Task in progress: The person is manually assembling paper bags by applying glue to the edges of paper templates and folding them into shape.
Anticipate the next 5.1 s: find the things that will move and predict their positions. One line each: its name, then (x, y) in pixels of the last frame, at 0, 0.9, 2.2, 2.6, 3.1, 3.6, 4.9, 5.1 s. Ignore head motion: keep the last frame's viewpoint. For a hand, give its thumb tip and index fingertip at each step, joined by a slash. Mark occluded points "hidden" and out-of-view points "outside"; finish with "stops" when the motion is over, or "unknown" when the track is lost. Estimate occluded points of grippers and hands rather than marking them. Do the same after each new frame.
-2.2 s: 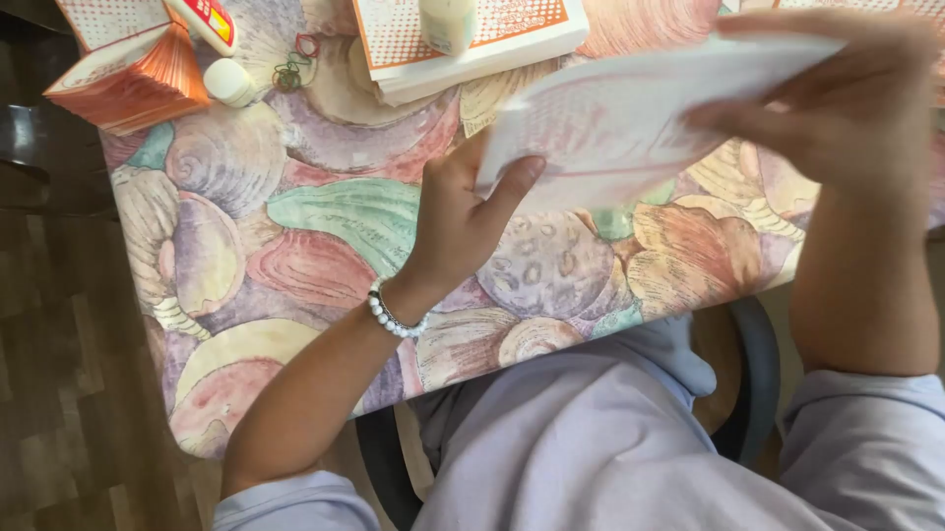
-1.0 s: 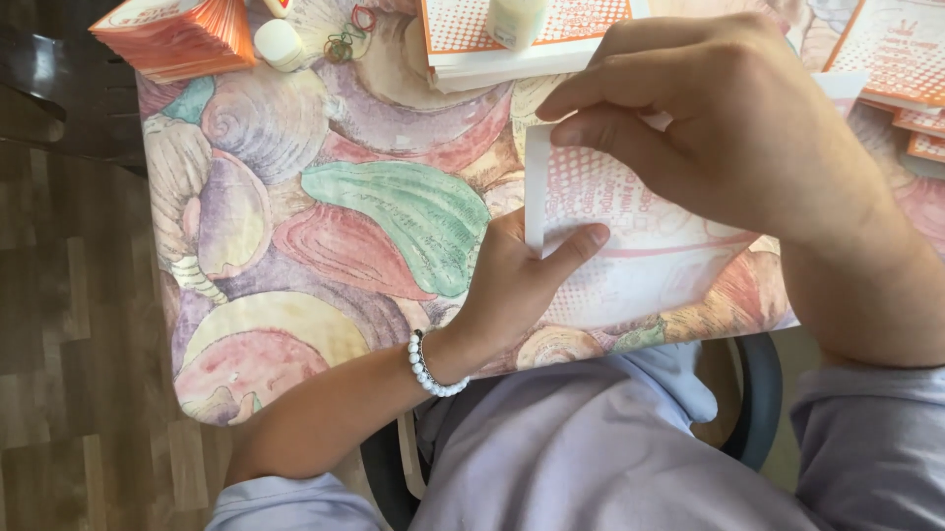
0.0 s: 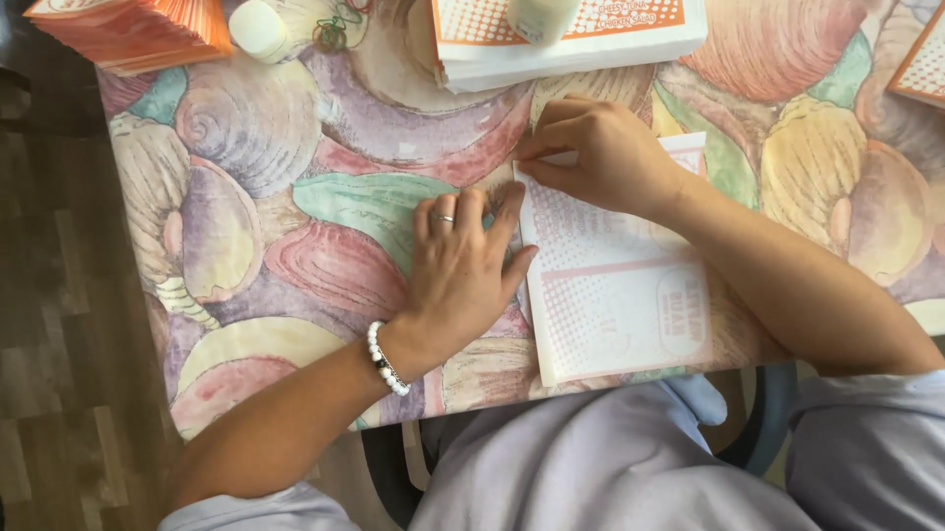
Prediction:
left hand: (535, 249)/(515, 190) (537, 248)/(519, 170) (538, 251)/(516, 179) (541, 246)/(517, 166) (536, 247)/(519, 170) (537, 245)/(516, 167) (542, 232)/(540, 166) (543, 234)/(538, 168)
right hand: (526, 160)/(521, 165) (547, 183)/(544, 187) (528, 161)/(530, 172) (520, 168)/(526, 172) (548, 179)/(560, 190) (551, 183)/(537, 177) (683, 171)/(639, 157) (676, 170)/(638, 159)

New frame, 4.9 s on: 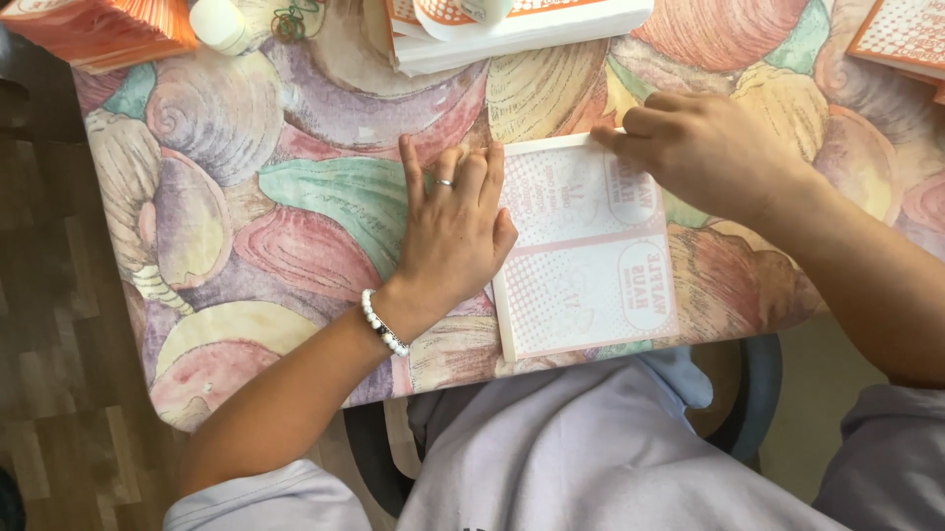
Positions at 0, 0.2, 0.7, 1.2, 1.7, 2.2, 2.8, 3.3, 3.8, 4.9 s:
left hand: (504, 212)/(497, 146) (505, 214)/(496, 148) (499, 198)/(520, 138) (519, 188)/(535, 140) (521, 198)/(532, 140) (520, 200)/(534, 138) (525, 198)/(544, 134) (528, 186)/(539, 134) (503, 185)/(520, 142) (553, 179)/(533, 151)
right hand: (643, 147)/(599, 135) (637, 146)/(599, 137) (613, 143)/(629, 145) (626, 148)/(596, 135) (617, 149)/(609, 145) (636, 141)/(590, 136) (626, 135)/(632, 144) (625, 135)/(579, 124) (653, 131)/(652, 162) (686, 126)/(706, 69)

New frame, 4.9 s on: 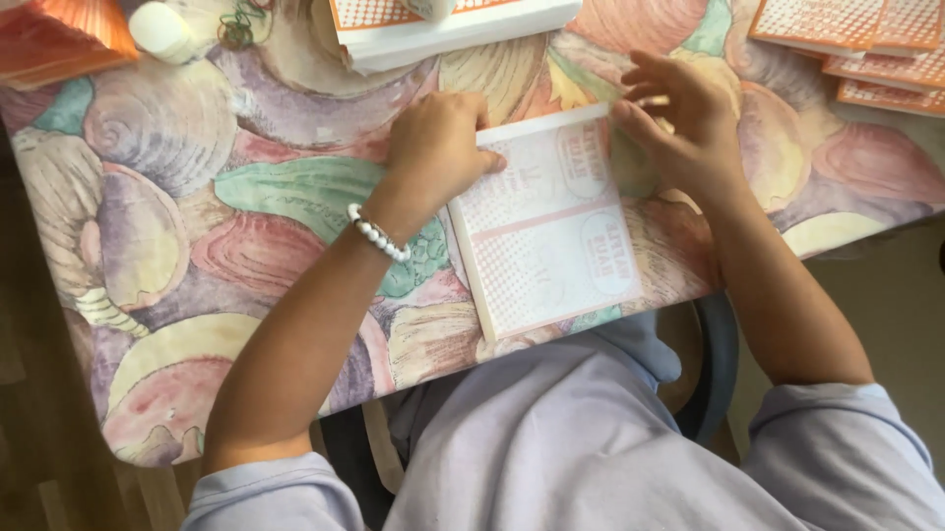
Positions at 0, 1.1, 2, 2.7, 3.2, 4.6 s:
orange and white printed paper bag: (543, 221) (530, 123) (513, 186) (569, 106) (560, 114) (534, 137)
left hand: (507, 169)/(485, 144) (436, 151)/(440, 128) (451, 128)/(456, 98) (503, 110)/(496, 76) (500, 103)/(505, 86) (509, 125)/(489, 72)
right hand: (620, 106)/(630, 54) (560, 121)/(567, 85) (683, 186)/outside (558, 117)/(583, 35) (608, 125)/(643, 69) (584, 110)/(599, 91)

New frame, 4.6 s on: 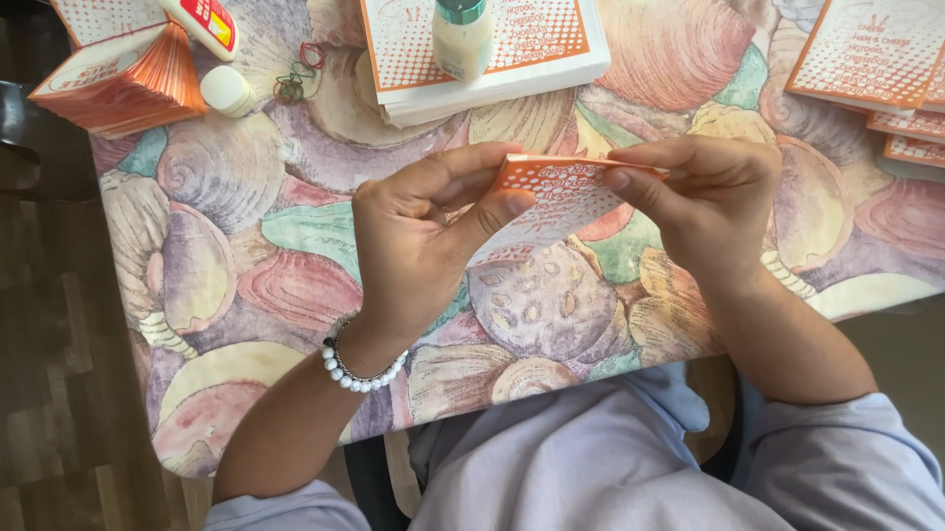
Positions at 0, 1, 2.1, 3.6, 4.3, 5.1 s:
orange and white printed paper bag: (554, 204) (535, 216) (563, 219) (563, 230) stops
left hand: (527, 201)/(511, 151) (488, 172)/(488, 162) (489, 156)/(494, 162) (510, 295)/(507, 264) (503, 298)/(510, 258) (510, 299)/(518, 250)
right hand: (607, 174)/(622, 156) (602, 194)/(617, 166) (556, 157)/(583, 113) (561, 282)/(550, 288) (605, 275)/(598, 277) (576, 238)/(553, 217)

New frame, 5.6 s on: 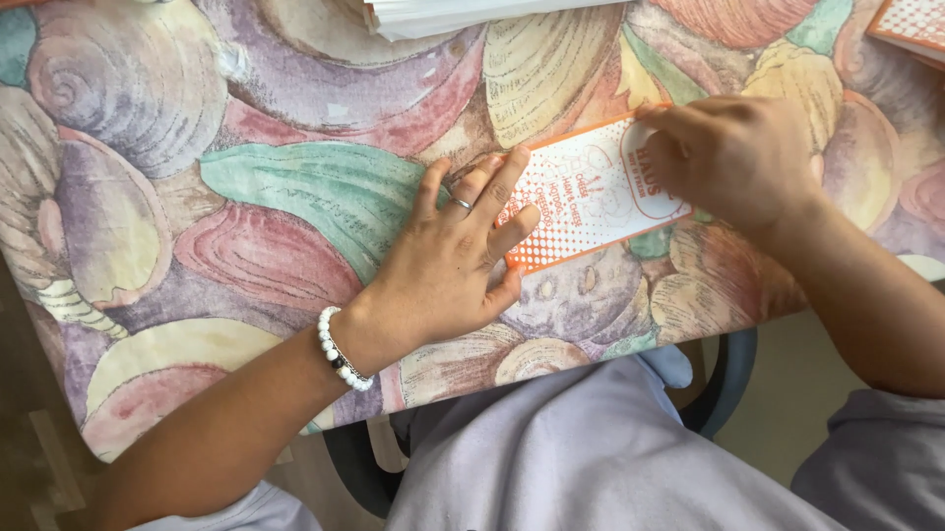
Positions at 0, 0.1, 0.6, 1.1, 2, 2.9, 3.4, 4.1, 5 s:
orange and white printed paper bag: (591, 189) (592, 188) (589, 189) (588, 189) (591, 187) (590, 193) (591, 193) (600, 187) (920, 13)
stack of folded orange and white paper bags: (912, 24) (912, 24) (912, 24) (912, 24) (912, 24) (912, 24) (912, 24) (912, 24) outside
left hand: (521, 271)/(531, 215) (522, 271)/(531, 215) (523, 268)/(540, 210) (530, 270)/(535, 209) (522, 273)/(526, 205) (524, 270)/(526, 207) (525, 273)/(530, 207) (578, 196)/(565, 128) outside
right hand: (673, 120)/(639, 126) (707, 102)/(692, 146) (645, 247)/(619, 236) (658, 235)/(637, 238) (667, 245)/(613, 241) (674, 155)/(688, 169) (639, 254)/(620, 229) (739, 145)/(677, 97) outside

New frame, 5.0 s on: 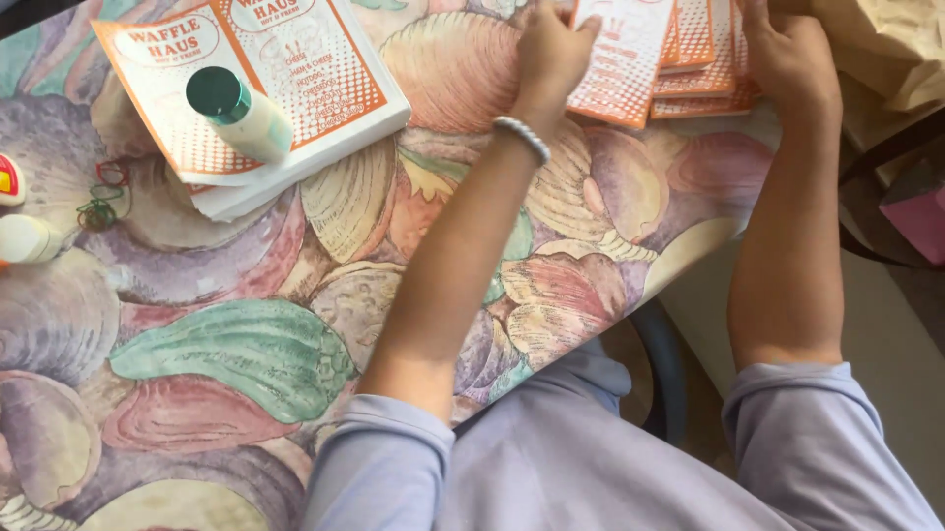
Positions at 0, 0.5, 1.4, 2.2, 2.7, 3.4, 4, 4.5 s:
orange and white printed paper bag: (620, 52) (629, 55) (567, 56) (554, 54) (565, 63) (581, 72) (540, 116) (529, 125)
stack of folded orange and white paper bags: (694, 52) (675, 63) (585, 35) (572, 36) (578, 46) (581, 40) (540, 78) (531, 82)
left hand: (598, 19)/(581, 22) (618, 54)/(576, 17) (553, 71)/outside (538, 79)/(506, 30) (540, 94)/(531, 42) (508, 73)/(514, 29) (504, 122)/(460, 68) (513, 118)/(479, 85)
right hand: outside/(779, 45) (648, 16)/(675, 45) (603, 94)/(576, 40) (675, 17)/outside (641, 54)/(571, 8) (596, 26)/outside (583, 95)/(570, 28) (504, 107)/(495, 5)

